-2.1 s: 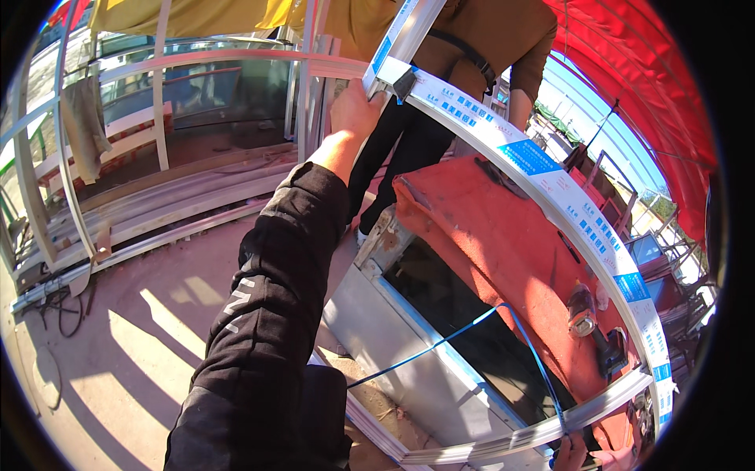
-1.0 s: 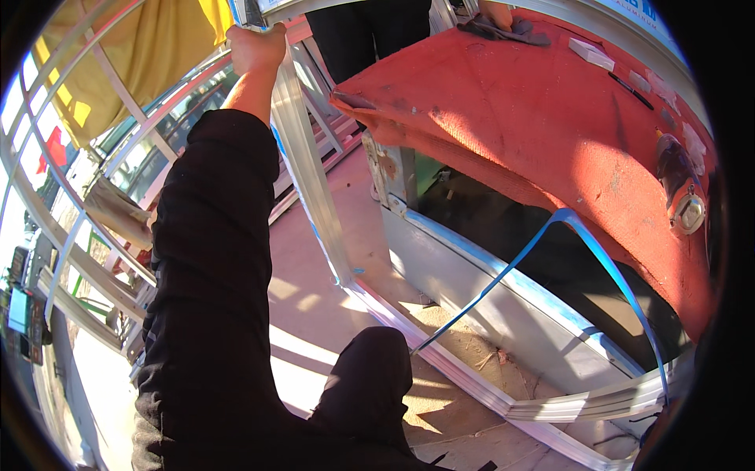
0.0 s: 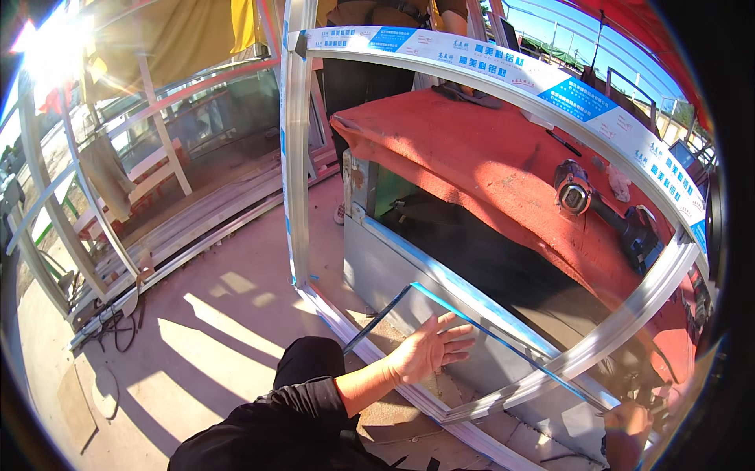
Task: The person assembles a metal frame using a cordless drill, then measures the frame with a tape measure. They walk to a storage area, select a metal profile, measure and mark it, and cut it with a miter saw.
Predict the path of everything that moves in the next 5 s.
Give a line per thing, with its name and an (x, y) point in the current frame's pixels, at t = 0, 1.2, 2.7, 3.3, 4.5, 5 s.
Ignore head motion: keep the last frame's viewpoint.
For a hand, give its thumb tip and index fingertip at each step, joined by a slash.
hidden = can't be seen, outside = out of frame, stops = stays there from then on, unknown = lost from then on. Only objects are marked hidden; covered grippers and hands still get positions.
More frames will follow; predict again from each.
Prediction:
blue tape measure: (613, 424) (565, 448) (555, 438) (554, 439) (495, 454) (458, 408)
left hand: (434, 317)/(459, 321) (366, 243)/(374, 253) (341, 229)/(346, 235) (339, 225)/(347, 232) (508, 446)/(517, 437) (465, 400)/(460, 393)
right hand: (610, 420)/(613, 415) (567, 428)/(568, 432) (557, 413)/(556, 420) (558, 414)/(558, 423) (529, 443)/(522, 436) (554, 439)/(546, 439)

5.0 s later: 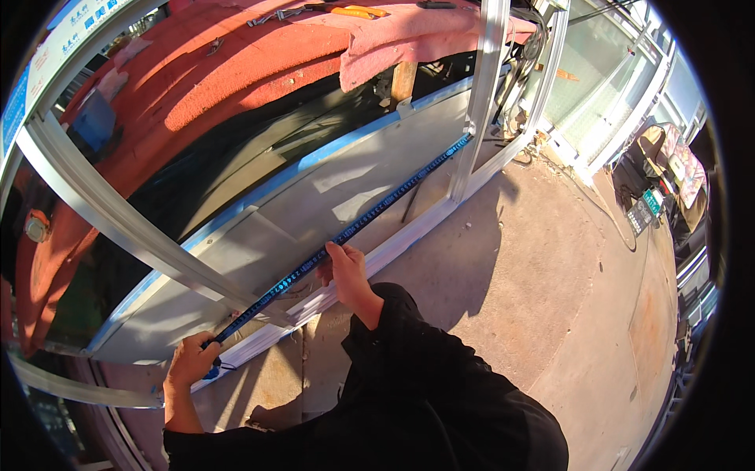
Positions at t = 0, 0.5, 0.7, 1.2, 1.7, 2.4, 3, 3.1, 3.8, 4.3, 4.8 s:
blue tape measure: (210, 365) (191, 347) (189, 348) (185, 347) (188, 344) (203, 329) (213, 379) (214, 386) (331, 281) (350, 227) (368, 224)
left hand: (217, 346)/(217, 342) (195, 323)/(195, 321) (193, 321)/(193, 321) (191, 320)/(191, 320) (194, 314)/(195, 314) (196, 305)/(198, 309) (222, 353)/(223, 352) (225, 362)/(225, 360) (347, 252)/(343, 260) (348, 211)/(341, 223) (364, 209)/(359, 222)
right hand: (328, 244)/(322, 255) (356, 192)/(350, 206) (355, 189)/(349, 202) (357, 184)/(350, 196) (364, 181)/(358, 190) (375, 169)/(369, 181) (389, 205)/(381, 216) (421, 198)/(411, 208) (478, 142)/(470, 147) (485, 120)/(478, 126) (488, 121)/(481, 126)

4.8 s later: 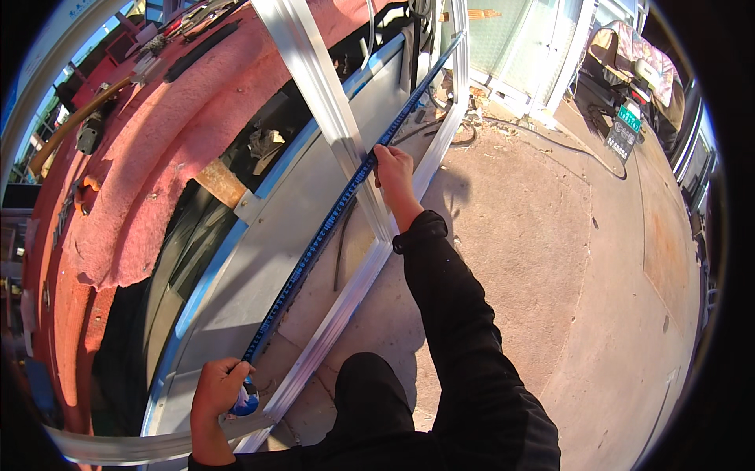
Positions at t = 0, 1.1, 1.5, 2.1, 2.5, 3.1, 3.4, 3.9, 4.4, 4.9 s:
blue tape measure: (243, 400) (274, 328) (279, 315) (276, 337) (280, 330) (275, 322) (277, 315) (281, 309) (279, 314) (253, 367)
left hand: (245, 367)/(250, 373) (254, 354)/(258, 363) (257, 357)/(261, 366) (265, 353)/(271, 362) (266, 350)/(272, 359) (267, 350)/(270, 359) (266, 351)/(270, 361) (262, 354)/(266, 364) (262, 358)/(266, 368) (269, 366)/(273, 368)
right hand: (378, 148)/(372, 160) (373, 159)/(370, 170) (374, 159)/(369, 168) (373, 161)/(370, 173) (373, 160)/(368, 172) (375, 157)/(368, 165) (377, 154)/(371, 164) (375, 155)/(371, 165) (375, 156)/(371, 167) (399, 176)/(388, 185)

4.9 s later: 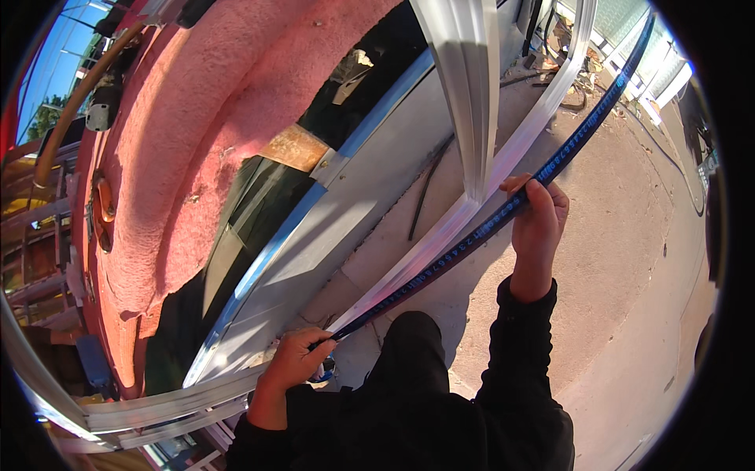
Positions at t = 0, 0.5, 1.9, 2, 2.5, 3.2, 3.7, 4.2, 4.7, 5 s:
blue tape measure: (321, 369) (300, 431) outside outside outside (241, 465) (235, 468) (245, 470) (249, 468) (250, 465)
left hand: (332, 342)/(336, 341) (293, 410)/(298, 399) (176, 456)/(173, 448) (174, 457)/(170, 450) (157, 445)/(158, 435) (176, 436)/(179, 423) (160, 437)/(164, 427) (159, 420)/(165, 411) (154, 412)/(161, 402) (158, 404)/(163, 393)
right hand: (531, 183)/(515, 187) (283, 431)/(265, 403) (437, 385)/(428, 382) (469, 372)/(465, 364) (316, 416)/(317, 398) (239, 403)/(239, 381) (221, 418)/(226, 389) (236, 421)/(241, 391) (248, 423)/(252, 388) (257, 412)/(265, 384)

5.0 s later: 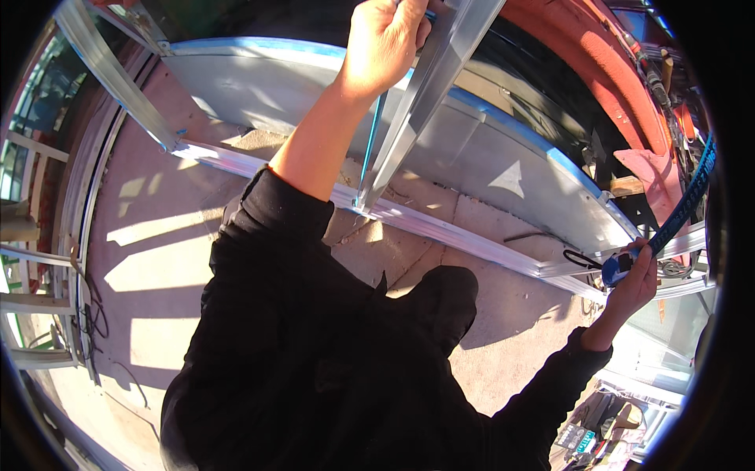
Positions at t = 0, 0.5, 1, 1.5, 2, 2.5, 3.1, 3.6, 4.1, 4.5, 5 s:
blue tape measure: (618, 267) (625, 287) (620, 298) (615, 298) (611, 296) (603, 298) (581, 272) (505, 466) (601, 387) (574, 61) (574, 92)
left hand: outside/(437, 17) (424, 23)/(437, 26) (432, 26)/(442, 38) (433, 26)/(444, 35) (434, 27)/(446, 34) (437, 28)/(449, 34) (397, 22)/(407, 45) (457, 381)/(445, 361) (636, 372)/(592, 364) (588, 83)/(566, 65) (579, 115)/(562, 85)
right hand: (647, 248)/(638, 239) (639, 264)/(631, 258) (632, 276)/(624, 270) (628, 277)/(621, 269) (625, 274)/(617, 269) (619, 276)/(612, 271) (562, 273)/(570, 262) (510, 452)/(497, 441) (621, 369)/(602, 358) (641, 365)/(627, 356) outside

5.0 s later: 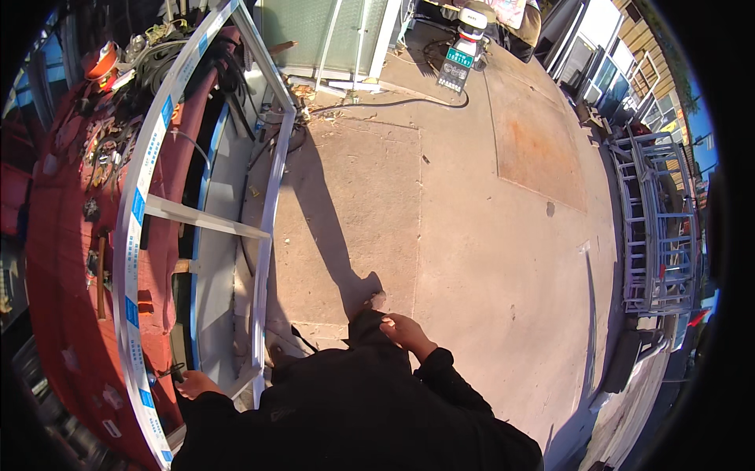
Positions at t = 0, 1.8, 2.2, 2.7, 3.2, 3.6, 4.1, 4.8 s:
left hand: (185, 370)/(180, 376) (507, 77)/(507, 80) (535, 52)/(533, 55) (528, 41)/(526, 43) (509, 12)/(509, 16) (499, 3)/(498, 5) outside outside
right hand: (383, 323)/(384, 318) (579, 101)/(577, 104) (571, 110)/(571, 114) (567, 43)/(566, 45) (554, 50)/(555, 53) (533, 10)/(533, 12) outside outside

